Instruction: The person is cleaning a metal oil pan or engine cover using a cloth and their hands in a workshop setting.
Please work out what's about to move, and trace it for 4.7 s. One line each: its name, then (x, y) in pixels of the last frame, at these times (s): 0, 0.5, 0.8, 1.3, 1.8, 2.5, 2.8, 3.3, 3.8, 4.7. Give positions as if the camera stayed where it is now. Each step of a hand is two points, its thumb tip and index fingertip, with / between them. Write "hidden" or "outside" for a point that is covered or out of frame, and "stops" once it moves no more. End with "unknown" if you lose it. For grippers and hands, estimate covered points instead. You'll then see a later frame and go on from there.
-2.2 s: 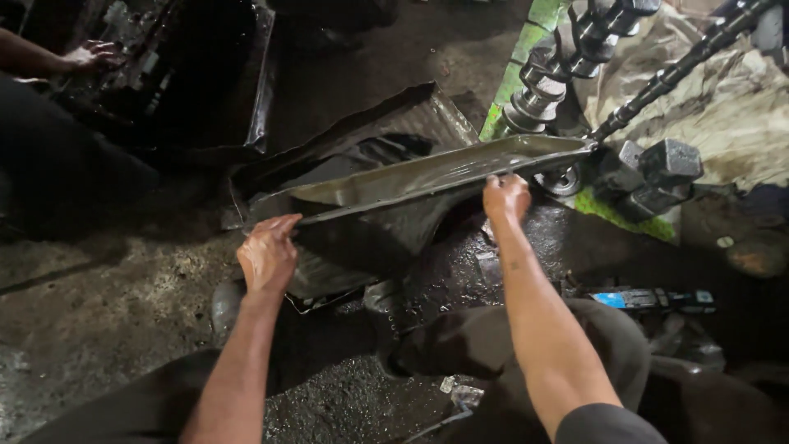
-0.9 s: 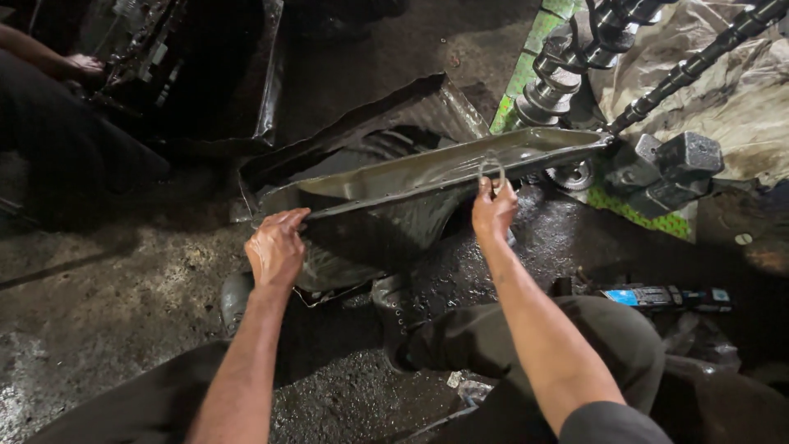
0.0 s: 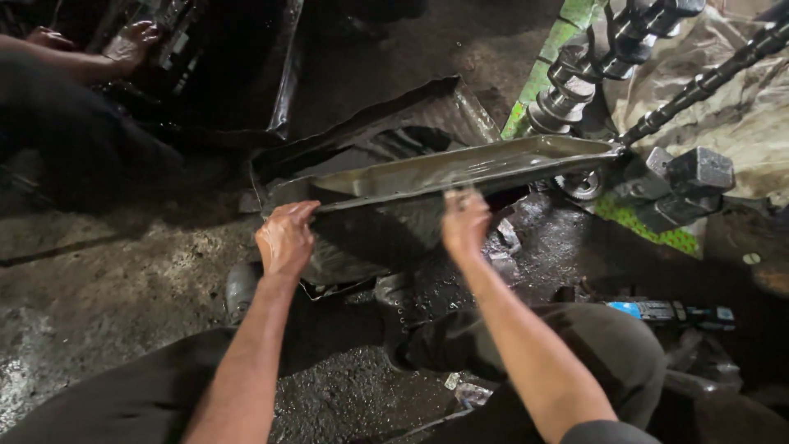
metal oil pan: (422, 197) (426, 202) (415, 199) (415, 205) (418, 198) (400, 208) (373, 216) (364, 222) (367, 218) (372, 206)
small gray scrubbing cloth: (460, 192) (398, 206) (428, 181) (348, 193) (332, 201) (276, 200) (248, 208) (240, 222) (256, 229) (272, 222)
dark flat scraper: hidden hidden hidden hidden (265, 220) (248, 235) (241, 238) (252, 242) (257, 248) (267, 236)
left hand: (301, 218)/(316, 203) (279, 226)/(292, 207) (271, 232)/(281, 208) (275, 230)/(272, 209) (263, 220)/(257, 212) (252, 230)/(246, 231) (242, 242)/(236, 226) (260, 233)/(255, 235) (260, 239)/(259, 243) (269, 234)/(258, 229)
right hand: (450, 191)/(461, 190) (389, 201)/(396, 202) (415, 190)/(420, 198) (349, 204)/(358, 210) (329, 212)/(341, 214) (285, 201)/(281, 191) (254, 212)/(242, 198) (247, 221)/(238, 213) (254, 223)/(246, 219) (269, 212)/(261, 207)

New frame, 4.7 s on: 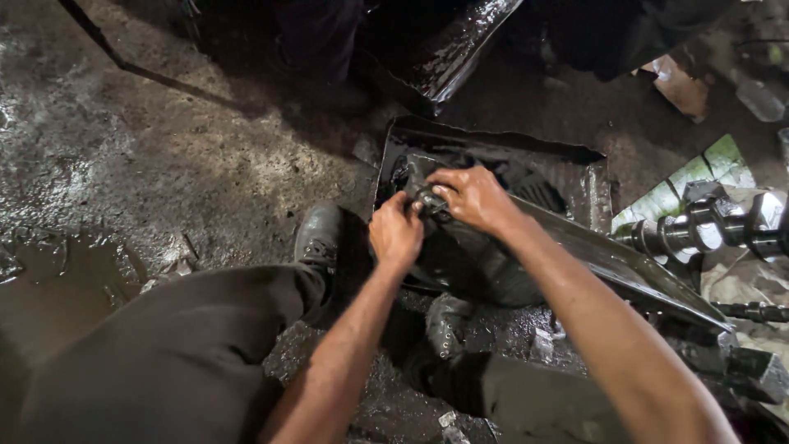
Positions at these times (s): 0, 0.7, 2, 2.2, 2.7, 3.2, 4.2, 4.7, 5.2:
metal oil pan: (536, 253) (556, 252) (572, 281) (575, 281) (584, 273) (588, 277) (588, 283) (555, 263) (579, 275)
small gray scrubbing cloth: (430, 200) (481, 181) (576, 266) (606, 276) (630, 283) (646, 312) (643, 309) (633, 307) (530, 303)
dark flat scraper: (411, 205) (408, 197) (476, 218) (479, 221) (488, 227) (496, 233) (459, 186) (416, 180) (505, 231)
left hand: (415, 205)/(405, 193) (419, 191)/(412, 191) (473, 226)/(479, 211) (499, 243)/(499, 227) (487, 228)/(497, 216) (493, 237)/(500, 224) (468, 193)/(466, 179) (426, 188)/(415, 184) (504, 234)/(504, 227)
right hand: (436, 190)/(429, 179) (486, 173)/(483, 175) (576, 267)/(577, 258) (603, 279)/(606, 269) (633, 291)/(642, 286) (654, 323)/(671, 315) (644, 312)/(631, 309) (630, 311)/(616, 307) (526, 298)/(522, 308)

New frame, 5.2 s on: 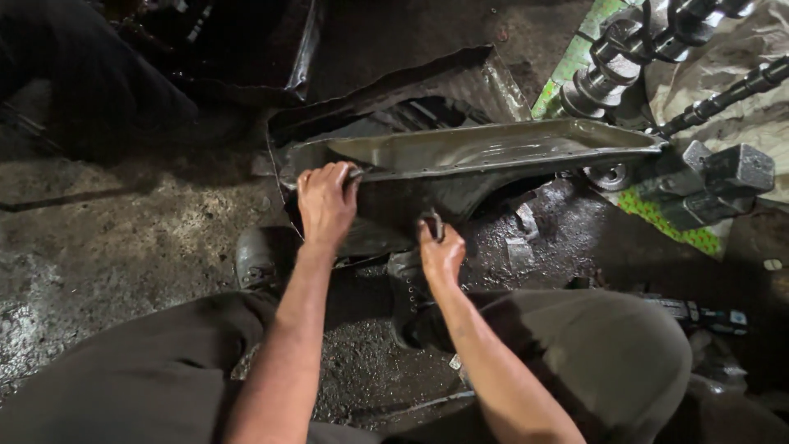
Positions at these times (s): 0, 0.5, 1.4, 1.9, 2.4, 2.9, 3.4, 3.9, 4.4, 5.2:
small gray scrubbing cloth: (433, 223) (438, 220) (425, 215) (425, 206) (425, 189) (428, 185) (420, 194) (431, 185) (436, 188) (404, 186)
dark flat scraper: (355, 174) (363, 179) (351, 149) (348, 149) (348, 147) (349, 153) stops
left hand: (356, 177)/(352, 171) (358, 182)/(364, 172) (351, 155)/(357, 145) (350, 153)/(355, 146) (350, 151)/(356, 145) (346, 160)/(355, 150) stops
right hand: (425, 220)/(430, 231) (428, 211)/(433, 209) (430, 203)/(428, 212) (427, 187)/(429, 196) (431, 177)/(432, 195) (432, 182)/(430, 204) (427, 183)/(428, 200) (436, 180)/(435, 195) (437, 182)/(435, 197) (411, 176)/(419, 183)

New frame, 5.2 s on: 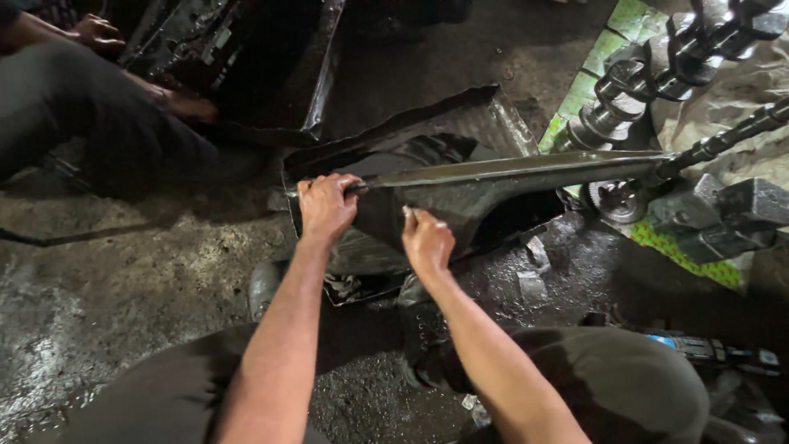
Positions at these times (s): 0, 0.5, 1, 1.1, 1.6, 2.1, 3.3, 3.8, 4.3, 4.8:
small gray scrubbing cloth: (409, 216) (442, 201) (417, 210) (443, 200) (431, 223) (428, 235) (432, 235) (405, 229) (404, 198) (480, 204)
right hand: (416, 206)/(424, 213) (440, 202)/(445, 211) (417, 213)/(424, 220) (439, 197)/(444, 210) (442, 222)/(449, 227) (437, 224)/(445, 237) (435, 227)/(440, 241) (401, 217)/(409, 228) (397, 193)/(406, 208) (484, 194)/(484, 211)

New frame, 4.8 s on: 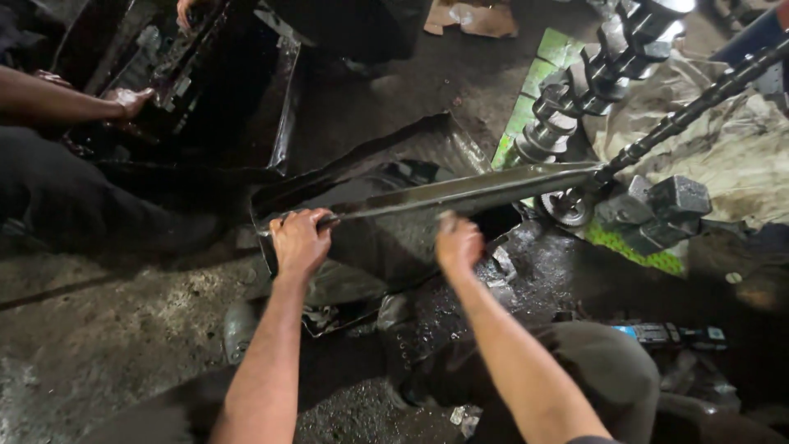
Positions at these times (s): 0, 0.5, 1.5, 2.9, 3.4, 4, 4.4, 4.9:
metal oil pan: (407, 224) (417, 222) (412, 225) (424, 223) (425, 215) (421, 221) (409, 219) (411, 217)
small gray scrubbing cloth: (445, 221) (424, 232) (433, 222) (520, 209) (414, 230) (360, 240) (426, 228) (343, 244)
dark flat scraper: (328, 222) (336, 226) (338, 232) (348, 235) (340, 233) (296, 231) (288, 232) (287, 234)
left hand: (329, 224)/(331, 216) (337, 233)/(338, 219) (338, 238)/(340, 226) (344, 239)/(346, 227) (337, 235)/(338, 226) (294, 232)/(291, 224) stops
right hand: (447, 211)/(450, 227) (430, 224)/(434, 230) (435, 221)/(435, 226) (524, 201)/(517, 206) (417, 221)/(417, 221) (361, 232)/(361, 236) (417, 219)/(420, 221) (341, 238)/(345, 239)

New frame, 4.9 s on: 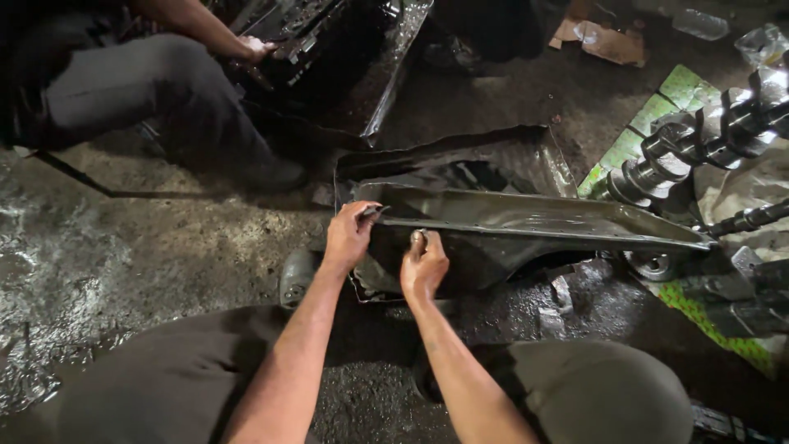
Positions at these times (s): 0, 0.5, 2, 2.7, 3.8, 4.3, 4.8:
metal oil pan: (496, 234) (499, 236) (478, 245) (508, 240) (486, 218) stops
small gray scrubbing cloth: (419, 239) (405, 234) (437, 227) (437, 210) (377, 213) (379, 219) (388, 226)
dark flat scraper: (370, 213) (327, 188) (345, 216) (333, 229) (373, 252) stops
left hand: (375, 214)/(375, 203) (335, 191)/(338, 187) (364, 225)/(353, 221) (341, 236)/(336, 237) (396, 251)/(388, 244) stops
right hand: (419, 233)/(422, 234) (399, 231)/(400, 233) (437, 223)/(443, 232) (438, 208)/(440, 208) (391, 218)/(375, 209) (384, 219)/(378, 215) (385, 225)/(380, 221)

